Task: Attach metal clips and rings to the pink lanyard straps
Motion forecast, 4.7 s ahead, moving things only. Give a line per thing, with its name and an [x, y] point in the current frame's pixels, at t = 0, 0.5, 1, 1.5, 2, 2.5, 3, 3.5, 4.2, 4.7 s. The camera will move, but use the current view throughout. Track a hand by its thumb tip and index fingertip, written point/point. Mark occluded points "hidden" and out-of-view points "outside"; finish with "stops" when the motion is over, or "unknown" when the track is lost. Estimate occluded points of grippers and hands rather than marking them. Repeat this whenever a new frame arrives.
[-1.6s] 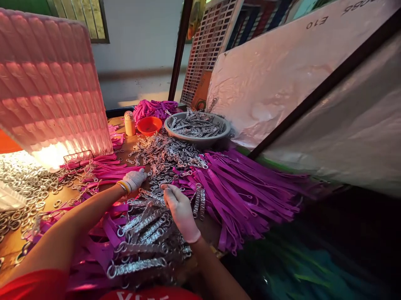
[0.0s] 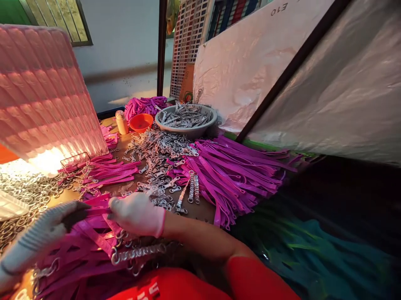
bunch of metal rings: hidden [86, 216] [91, 237] [96, 244] [104, 218] [101, 215] [98, 213] hidden hidden hidden
metal clip strip with ring: hidden hidden [123, 184] [104, 217] [118, 206] [158, 173] [111, 198] [108, 206] hidden hidden
metal clip strip with ring: [191, 187] [191, 187] [191, 187] [191, 187] [191, 187] [191, 187] [191, 187] [191, 187] [191, 187] [172, 187]
pink lanyard strap: [97, 210] [61, 211] hidden hidden hidden hidden hidden hidden hidden hidden
pink lanyard strap: hidden hidden hidden hidden hidden [120, 174] [112, 211] [107, 204] [105, 207] [116, 205]
left hand: [92, 223]/[96, 216] [90, 200]/[104, 202] [98, 212]/[101, 219] [102, 221]/[106, 230] [114, 202]/[115, 203] [136, 181]/[133, 181] [106, 199]/[106, 203] [106, 218]/[108, 223] [102, 217]/[105, 216] unknown
right hand: [107, 221]/[114, 211] [139, 186]/[139, 185] [126, 185]/[123, 184] [112, 227]/[105, 214] [118, 209]/[120, 207] [159, 176]/[154, 174] [115, 198]/[111, 198] [111, 209]/[108, 200] [114, 218]/[122, 210] [188, 175]/[192, 173]

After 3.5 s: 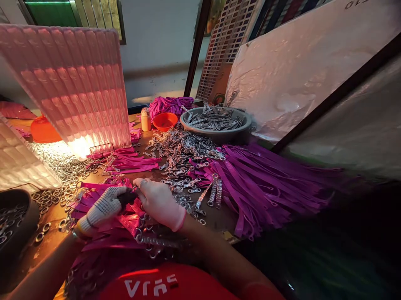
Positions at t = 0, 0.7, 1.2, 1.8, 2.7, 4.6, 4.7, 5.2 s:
metal clip strip with ring: [213, 190] [213, 190] [194, 185] [164, 177] [134, 189] [166, 164] [162, 169] [139, 183]
pink lanyard strap: hidden hidden hidden hidden hidden [147, 160] [150, 164] [134, 197]
right hand: [138, 191]/[135, 184] [139, 200]/[146, 195] [212, 174]/[217, 173] [166, 177]/[164, 174] [140, 190]/[132, 187] [170, 167]/[163, 164] [164, 169]/[157, 167] [142, 182]/[140, 183]

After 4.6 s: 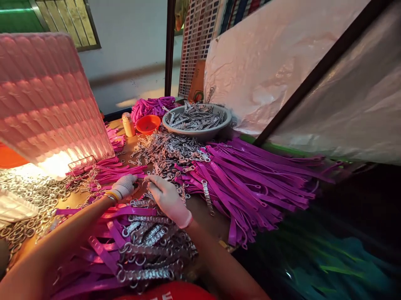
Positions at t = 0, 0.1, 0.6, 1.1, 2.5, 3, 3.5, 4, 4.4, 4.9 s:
metal clip strip with ring: [146, 179] [142, 186] [114, 208] [108, 218] hidden hidden hidden hidden hidden hidden
metal clip strip with ring: [183, 193] [183, 193] [183, 193] [183, 193] [114, 224] [117, 211] [121, 214] [130, 204] [141, 186] [153, 180]
pink lanyard strap: [128, 174] [131, 179] [112, 225] [101, 207] hidden hidden hidden hidden hidden hidden
left hand: [140, 185]/[139, 186] [134, 187]/[135, 188] [116, 217]/[114, 221] [109, 223]/[110, 228] [104, 242]/[116, 220] [99, 227]/[102, 233] [110, 224]/[112, 228] [121, 211]/[121, 215] [136, 189]/[141, 189] [135, 181]/[136, 181]
right hand: [149, 183]/[142, 181] [143, 187]/[136, 185] [120, 206]/[119, 205] [112, 219]/[116, 213] [105, 231]/[94, 224] [109, 222]/[104, 212] [111, 221]/[113, 220] [125, 211]/[126, 207] [141, 189]/[147, 192] [153, 179]/[149, 176]

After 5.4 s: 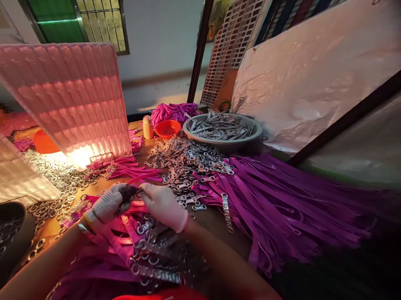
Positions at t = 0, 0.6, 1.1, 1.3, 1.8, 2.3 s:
bunch of metal rings: hidden hidden hidden hidden [121, 210] [115, 240]
metal clip strip with ring: [140, 193] [131, 209] hidden hidden hidden hidden
metal clip strip with ring: [227, 212] [227, 212] [227, 212] [227, 212] [223, 199] [151, 212]
pink lanyard strap: [133, 183] [126, 190] [121, 213] [115, 216] [141, 218] hidden
left hand: [136, 189]/[134, 196] [126, 215]/[128, 219] [110, 223]/[116, 224] [83, 214]/[94, 208] [119, 191]/[132, 198] [122, 222]/[122, 224]
right hand: [141, 192]/[139, 195] [130, 216]/[129, 202] [126, 224]/[135, 217] [138, 226]/[147, 218] [222, 201]/[226, 198] [147, 216]/[142, 206]

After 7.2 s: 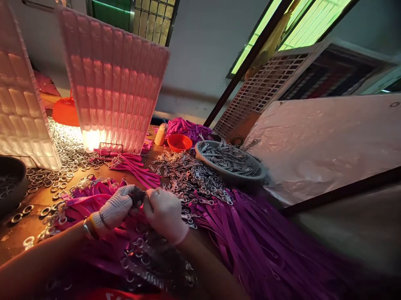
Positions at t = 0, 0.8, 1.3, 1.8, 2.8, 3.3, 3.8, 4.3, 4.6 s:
bunch of metal rings: hidden hidden hidden hidden hidden hidden [137, 188] [133, 203] [126, 206]
metal clip strip with ring: [145, 196] [175, 185] [151, 187] [144, 194] hidden hidden hidden hidden hidden
pink lanyard strap: hidden hidden [140, 180] [136, 192] [135, 182] [124, 197] hidden hidden hidden
right hand: [147, 195]/[148, 200] [175, 185]/[170, 184] [153, 189]/[149, 187] [145, 194]/[143, 194] [147, 197]/[155, 193] [219, 155]/[219, 155] unknown

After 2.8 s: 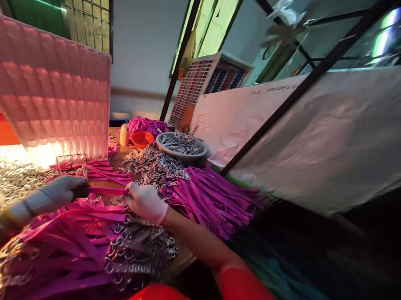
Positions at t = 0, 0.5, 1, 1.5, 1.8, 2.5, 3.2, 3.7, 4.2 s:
bunch of metal rings: hidden hidden [109, 196] [106, 211] [100, 216] hidden hidden hidden hidden
metal clip strip with ring: hidden hidden hidden [115, 197] [110, 197] [105, 209] [155, 178] [135, 184] [118, 196]
pink lanyard strap: [108, 191] [99, 210] hidden hidden hidden hidden hidden hidden hidden
pink lanyard strap: hidden hidden hidden hidden hidden hidden [118, 177] [121, 177] [103, 189]
right hand: [120, 201]/[128, 194] [173, 146]/[174, 146] unknown

